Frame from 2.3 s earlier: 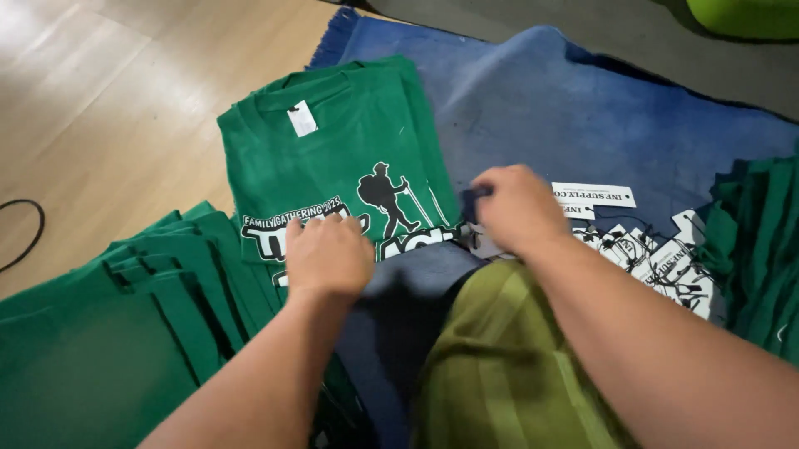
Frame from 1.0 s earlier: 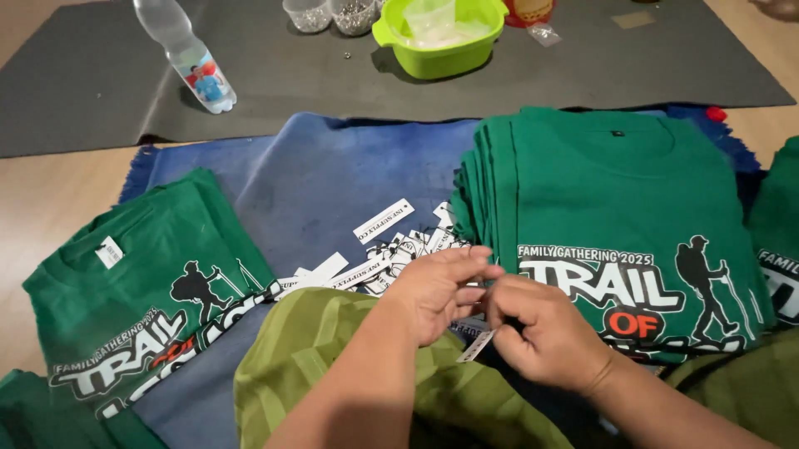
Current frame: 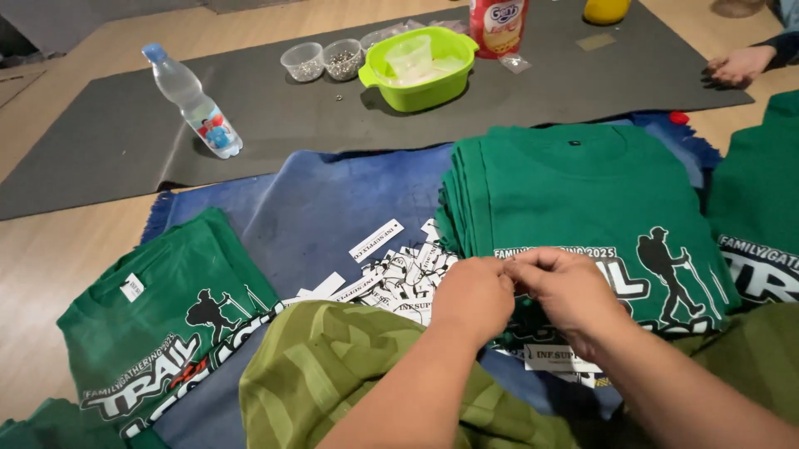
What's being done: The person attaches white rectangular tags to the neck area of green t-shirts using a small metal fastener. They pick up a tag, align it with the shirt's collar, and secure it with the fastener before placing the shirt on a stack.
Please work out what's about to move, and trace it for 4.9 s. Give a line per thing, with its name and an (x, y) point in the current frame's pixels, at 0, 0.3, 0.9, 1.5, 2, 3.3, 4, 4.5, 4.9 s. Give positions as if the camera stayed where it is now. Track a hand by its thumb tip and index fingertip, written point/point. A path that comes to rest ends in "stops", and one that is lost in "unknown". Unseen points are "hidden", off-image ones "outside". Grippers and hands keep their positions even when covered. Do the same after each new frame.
green printed t-shirt: (593, 224) (593, 224) (593, 224) (594, 229) (569, 327) (566, 351) stops
left hand: (502, 276)/(511, 284) (537, 270)/(543, 270) (575, 311)/(574, 292) (589, 294)/(583, 299) (592, 395)/(553, 382) (557, 256)/(560, 254) (555, 249)/(557, 250) stops
right hand: (511, 267)/(504, 271) (571, 230)/(561, 229) (674, 225)/(678, 227) (674, 214)/(674, 214) (610, 234)/(611, 235) (587, 261)/(582, 256) (584, 264)/(579, 257) stops

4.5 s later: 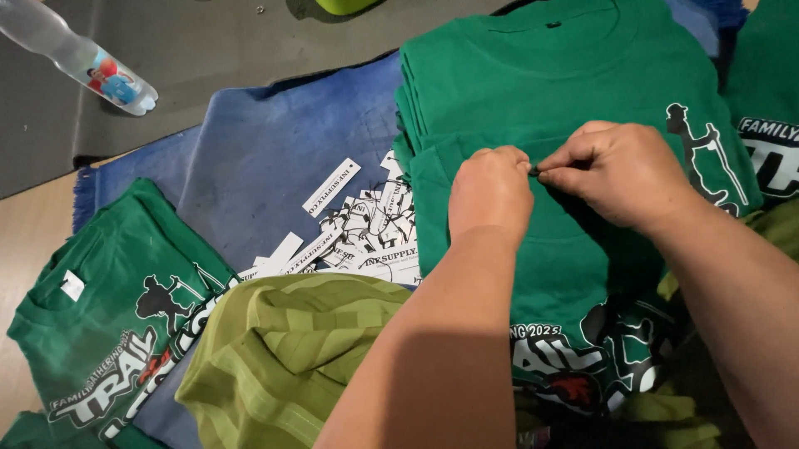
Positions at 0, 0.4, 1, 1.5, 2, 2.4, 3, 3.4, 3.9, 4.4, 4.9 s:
left hand: (519, 169)/(525, 167) (518, 170)/(525, 169) (517, 168)/(522, 164) (518, 172)/(523, 166) (518, 173)/(523, 166) (517, 178)/(520, 168) (506, 177)/(513, 162) (524, 173)/(523, 183) (523, 175)/(521, 185) (529, 175)/(522, 186) (493, 166)/(499, 159)

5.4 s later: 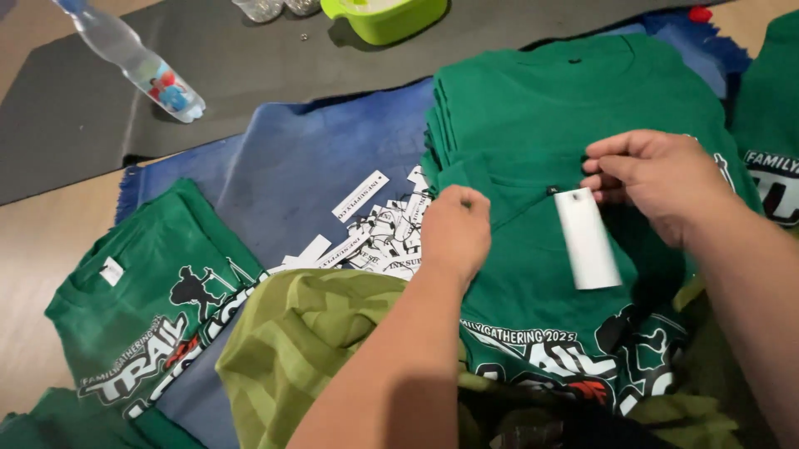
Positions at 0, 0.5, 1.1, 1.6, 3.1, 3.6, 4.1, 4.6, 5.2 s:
white rectangular tag with black string: (587, 238) (585, 241) (589, 223) (607, 210) (555, 190) (558, 198) (560, 203) (555, 200) (552, 209)
left hand: (478, 204)/(482, 209) (478, 249)/(483, 245) (514, 270)/(519, 279) (480, 255)/(478, 256) (510, 239)/(506, 235) (519, 230)/(526, 225) (529, 240)/(547, 236) (545, 236)/(548, 233) (515, 217)/(515, 179)
right hand: (602, 161)/(591, 157) (570, 218)/(583, 205) (590, 203)/(573, 218) (594, 198)/(579, 206) (575, 188)/(573, 183) (572, 207)/(568, 201) (588, 228)/(600, 238) (594, 188)/(599, 197) (601, 188)/(566, 170)

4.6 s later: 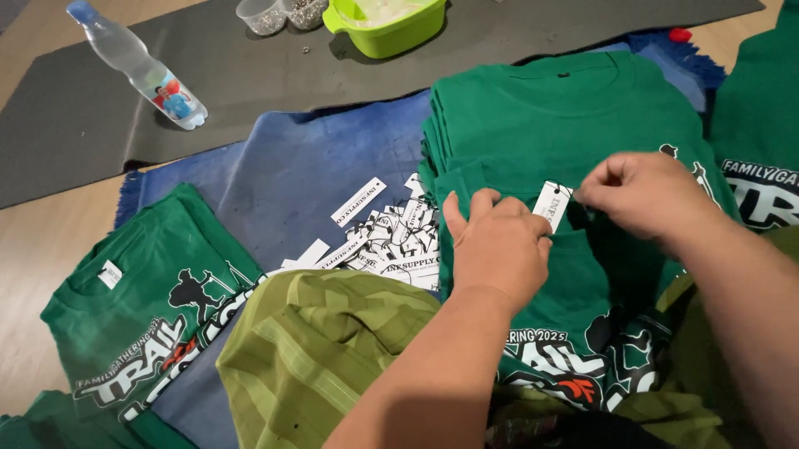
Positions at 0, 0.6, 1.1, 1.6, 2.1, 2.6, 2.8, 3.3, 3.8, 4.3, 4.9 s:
green printed t-shirt: (554, 283) (550, 281) (560, 279) (558, 279) (554, 278) (544, 273) (519, 263) (279, 264) (105, 334) (91, 325) (76, 341)
white rectangular tag with black string: (551, 207) (547, 216) (547, 216) (545, 220) (540, 212) (507, 196) (464, 188) (210, 212) (41, 289) (42, 294) (37, 307)
left hand: (542, 241)/(544, 238) (512, 224)/(511, 187) (465, 180)/(472, 148) (458, 221)/(454, 220) (453, 254)/(458, 239) (462, 267)/(466, 221) (433, 253)/(435, 201) (203, 278)/(160, 239) (23, 367)/outside (23, 390)/(7, 371) (43, 392)/outside
right hand: (587, 196)/(592, 204) (594, 196)/(560, 179) (621, 189)/(631, 154) (652, 212)/(654, 198) (623, 245)/(643, 247) (606, 249)/(586, 234) (561, 223)/(558, 202) (277, 210)/(271, 179) (123, 280)/(102, 251) (171, 281)/(170, 258) (154, 279)/(133, 273)

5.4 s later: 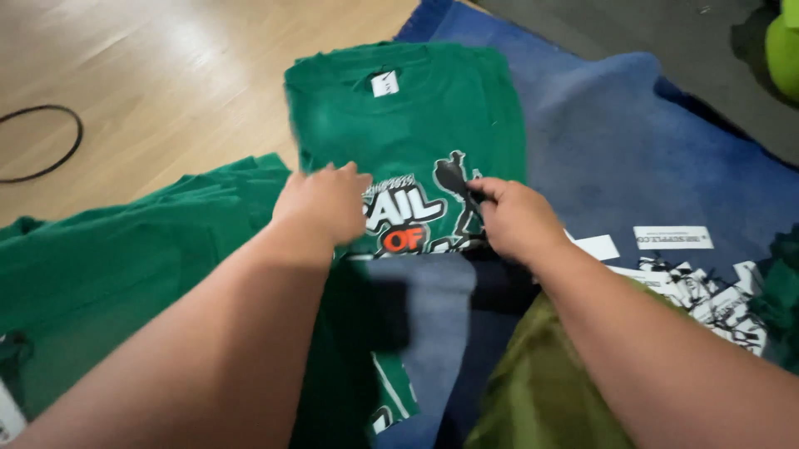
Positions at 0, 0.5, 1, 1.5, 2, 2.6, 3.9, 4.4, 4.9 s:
green printed t-shirt: (393, 152) (404, 164) stops
white rectangular tag with black string: hidden (627, 285) (633, 285) outside outside outside outside outside outside
left hand: (346, 208)/(365, 191) (382, 220)/(369, 194) (623, 246)/(623, 228) outside outside outside outside outside outside
right hand: (488, 209)/(470, 192) (668, 295)/(680, 269) (668, 306)/(672, 297) outside outside outside outside outside outside

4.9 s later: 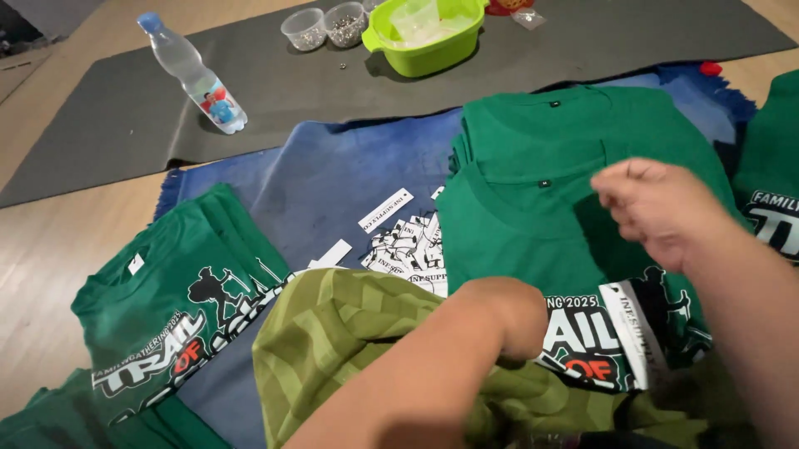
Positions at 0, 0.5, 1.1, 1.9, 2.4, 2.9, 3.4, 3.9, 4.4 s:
green printed t-shirt: (568, 268) (572, 259) (567, 265) (560, 269) (558, 266) (556, 265) stops
left hand: (515, 343)/(510, 345) (539, 194)/(542, 187) (545, 182)/(544, 180) (538, 186)/(537, 188) (538, 184)/(538, 185) (534, 185)/(537, 180) (537, 183)/(540, 180) (535, 193)/(534, 187) (530, 185)/(529, 188)
right hand: (601, 184)/(602, 188) (591, 203)/(591, 195) (586, 175)/(589, 178) (569, 184)/(576, 188) (562, 176)/(565, 177) (562, 176)/(563, 174) (558, 174)/(561, 172) (558, 177)/(562, 180) (557, 181)/(550, 169)

